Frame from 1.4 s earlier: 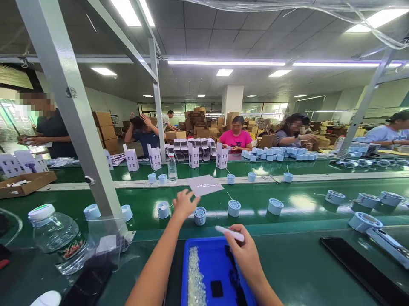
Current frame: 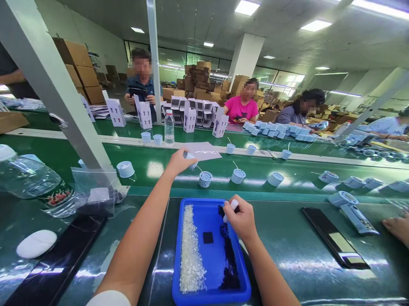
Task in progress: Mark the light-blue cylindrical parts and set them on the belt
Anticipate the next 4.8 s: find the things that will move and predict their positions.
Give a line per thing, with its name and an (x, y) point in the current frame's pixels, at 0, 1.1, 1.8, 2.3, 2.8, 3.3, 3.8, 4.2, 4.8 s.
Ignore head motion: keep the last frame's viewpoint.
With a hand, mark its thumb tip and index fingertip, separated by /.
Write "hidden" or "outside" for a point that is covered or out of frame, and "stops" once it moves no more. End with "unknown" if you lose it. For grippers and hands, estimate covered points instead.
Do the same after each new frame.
white marker pen: (231, 210) (230, 208) (227, 209) (232, 208) (225, 211) (224, 217) (241, 192) (241, 193) (229, 193)
light-blue cylindrical part: (191, 159) (194, 158) (194, 159) (195, 159) (195, 158) (211, 154) (264, 160) (252, 161) (248, 174)
left hand: (198, 160)/(190, 154) (200, 157)/(187, 151) (200, 157)/(188, 152) (201, 157)/(189, 152) (202, 157)/(189, 152) (210, 149)/(205, 154) (229, 161)/(220, 162) (228, 164)/(219, 164) (229, 162)/(222, 173)
right hand: (227, 201)/(233, 213) (227, 200)/(231, 211) (223, 201)/(226, 212) (226, 201)/(231, 212) (221, 204)/(226, 214) (218, 209)/(221, 220) (243, 193)/(239, 187) (242, 195)/(237, 188) (231, 196)/(224, 205)

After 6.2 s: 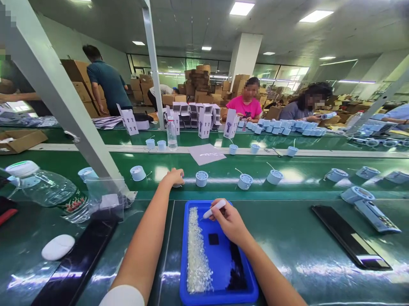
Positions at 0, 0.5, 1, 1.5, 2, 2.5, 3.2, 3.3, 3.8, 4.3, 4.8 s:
white marker pen: (214, 209) (212, 213) (230, 211) (225, 214) (239, 193) (240, 192) (241, 194) (237, 195) (229, 194) (230, 199) (216, 205)
light-blue cylindrical part: (178, 183) (178, 181) (184, 166) (183, 157) (232, 146) (244, 156) (221, 168) (214, 167) (236, 176) (201, 176) (203, 175)
left hand: (183, 185)/(183, 177) (188, 183)/(185, 175) (191, 165)/(183, 158) (196, 151)/(188, 150) (218, 158)/(214, 159) (225, 165)/(221, 164) (228, 169)/(221, 168) (229, 162)/(218, 166) (226, 162)/(218, 175) (204, 182)/(201, 172) (182, 169)/(179, 163)
right hand: (212, 207)/(211, 208) (207, 213)/(209, 217) (225, 205)/(232, 214) (218, 210)/(224, 219) (239, 195)/(237, 189) (242, 194)/(238, 187) (241, 196)/(236, 188) (236, 198)/(232, 190) (230, 199)/(222, 197) (226, 198)/(229, 199) (215, 204)/(214, 205)

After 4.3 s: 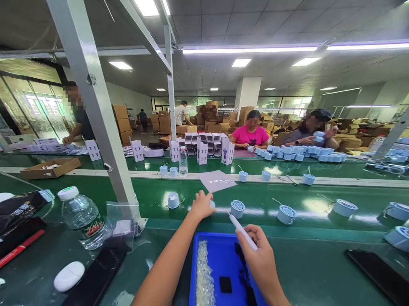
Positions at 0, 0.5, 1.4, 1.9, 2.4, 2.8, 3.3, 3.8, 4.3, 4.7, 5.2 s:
white marker pen: (243, 232) (228, 239) (245, 247) (246, 247) (243, 247) (240, 255) (254, 226) (255, 226) (241, 228) stops
light-blue cylindrical part: (211, 205) (240, 207) stops
light-blue cylindrical part: (173, 200) (173, 200) (198, 206) (201, 192) (200, 190) (201, 181) (227, 195) (235, 199) (230, 208) (231, 211) (225, 196)
left hand: (215, 211)/(212, 200) (194, 196)/(191, 190) (203, 209)/(200, 199) (207, 195)/(201, 187) (209, 192)/(202, 184) (207, 173)/(202, 175) (231, 187)/(225, 193) (237, 192)/(230, 195) (234, 188)/(227, 204) (232, 190)/(225, 205) (238, 192)/(226, 191)
right hand: (238, 231)/(242, 233) (227, 237)/(226, 239) (241, 239)/(247, 252) (241, 239)/(248, 252) (240, 240)/(247, 252) (230, 248)/(240, 261) (255, 225)/(253, 220) (258, 226)/(252, 219) (240, 232)/(233, 235) (244, 231)/(240, 241) (244, 228)/(236, 234)

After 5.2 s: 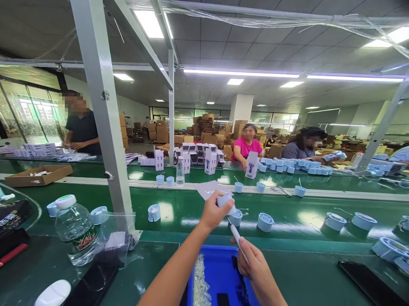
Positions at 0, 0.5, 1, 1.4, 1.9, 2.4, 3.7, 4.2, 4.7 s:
white marker pen: (238, 240) (232, 238) (232, 248) (223, 253) (225, 256) (242, 261) (249, 236) (248, 238) (241, 238)
light-blue cylindrical part: (226, 203) (206, 214) (210, 214) stops
light-blue cylindrical part: (154, 212) (154, 212) (154, 212) (194, 217) (191, 216) (196, 207) (227, 209) (226, 209) hidden
left hand: (235, 201)/(225, 201) (206, 224)/(206, 205) (182, 218)/(180, 212) (199, 225)/(198, 216) (201, 226)/(200, 216) (201, 206)/(193, 199) (230, 202)/(223, 203) (234, 208)/(225, 207) unknown
right hand: (242, 237)/(234, 244) (234, 240)/(230, 235) (231, 244)/(230, 248) (223, 251)/(222, 254) (220, 253)/(223, 260) (237, 253)/(245, 265) (251, 237)/(246, 230) (250, 237)/(244, 230) (242, 242)/(233, 246)

